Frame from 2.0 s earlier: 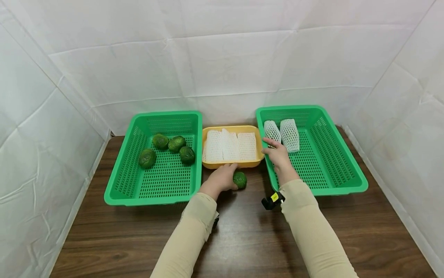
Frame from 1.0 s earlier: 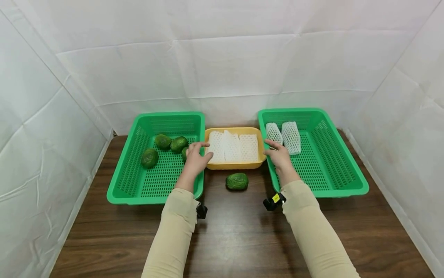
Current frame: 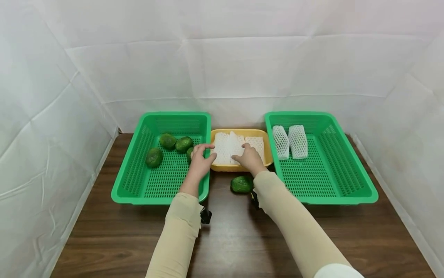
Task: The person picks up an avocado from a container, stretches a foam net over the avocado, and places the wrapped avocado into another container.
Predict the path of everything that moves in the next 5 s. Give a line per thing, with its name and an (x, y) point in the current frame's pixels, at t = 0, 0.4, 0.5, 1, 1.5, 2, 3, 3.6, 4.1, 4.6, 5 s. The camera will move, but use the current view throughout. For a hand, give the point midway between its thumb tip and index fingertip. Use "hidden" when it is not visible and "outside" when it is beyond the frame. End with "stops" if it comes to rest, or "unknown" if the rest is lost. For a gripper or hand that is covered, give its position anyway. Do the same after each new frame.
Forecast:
green avocado: (241, 185) (241, 185) (241, 185) (241, 185) (241, 185) (241, 185) (241, 185) (240, 184) (240, 167) (254, 128) (249, 128)
white foam net: (236, 147) (238, 147) (238, 147) (242, 139) (226, 144) (228, 144) (223, 148) (222, 145) (226, 147) stops
left hand: (218, 150) (218, 149) (218, 149) (215, 145) (222, 146) (214, 144) (223, 149) (226, 150) (230, 152) stops
right hand: (239, 150) (243, 149) (245, 147) (250, 136) (235, 145) (244, 142) (242, 167) (244, 180) (243, 166) (259, 125) (255, 123)

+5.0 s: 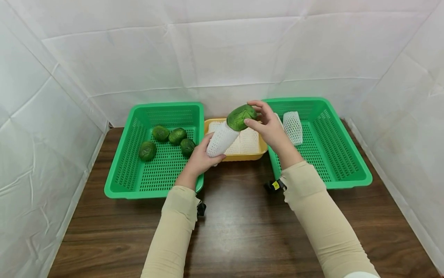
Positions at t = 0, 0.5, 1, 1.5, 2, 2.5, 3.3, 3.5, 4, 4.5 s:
green avocado: (241, 117) (235, 122) (228, 127) (223, 132) (220, 136) (219, 141) (215, 138) (216, 138) (218, 145) (218, 145)
white foam net: (223, 139) (223, 139) (220, 139) (219, 139) (219, 139) (219, 142) (214, 141) (214, 141) (217, 148) (216, 149)
left hand: (225, 143) (225, 144) (224, 143) (224, 141) (223, 140) (225, 142) (216, 138) (217, 139) (213, 134) (213, 135)
right hand: (248, 112) (240, 117) (235, 124) (232, 125) (230, 128) (228, 131) (220, 138) (219, 138) (221, 145) (219, 146)

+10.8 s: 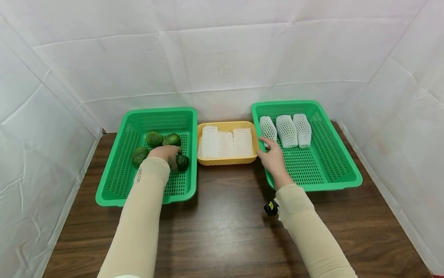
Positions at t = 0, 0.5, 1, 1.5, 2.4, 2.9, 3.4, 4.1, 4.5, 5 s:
green avocado: (181, 162) (176, 141) (179, 137) (198, 137) (223, 141) (230, 159) (233, 171) (235, 177) stops
left hand: (184, 160) (180, 142) (184, 137) (202, 135) (226, 140) (231, 160) (234, 171) (236, 175) stops

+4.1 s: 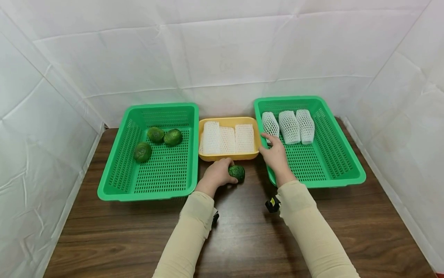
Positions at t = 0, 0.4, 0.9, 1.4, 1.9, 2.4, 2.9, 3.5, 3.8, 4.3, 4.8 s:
white foam net: (211, 137) (211, 137) (211, 137) (211, 137) (211, 137) (211, 137) (208, 135) (209, 127) (206, 133) (208, 136) (217, 135)
left hand: (237, 171) (238, 171) (238, 172) (232, 149) (208, 139) (208, 139) (208, 140) (205, 136) (205, 132) (208, 134) (206, 137)
right hand: (262, 139) (262, 139) (262, 139) (262, 139) (233, 131) (218, 138) (215, 142) (223, 128) (219, 131) (215, 136) (233, 130)

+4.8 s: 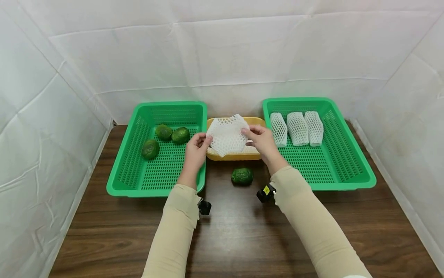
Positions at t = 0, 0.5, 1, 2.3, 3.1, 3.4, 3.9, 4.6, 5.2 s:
green avocado: (242, 177) (242, 177) (242, 177) (248, 116) (245, 121) (236, 125) (226, 133) (217, 139) (223, 135)
white foam net: (228, 135) (223, 137) (223, 139) (227, 141) (225, 143) (224, 144) (220, 146) (215, 147) (222, 145)
left hand: (214, 136) (223, 137) (224, 137) (227, 140) (227, 141) (227, 140) (226, 137) (219, 134) (218, 132)
right hand: (242, 130) (235, 133) (242, 164) (254, 111) (250, 117) (243, 120) (234, 126) (226, 131) (231, 125)

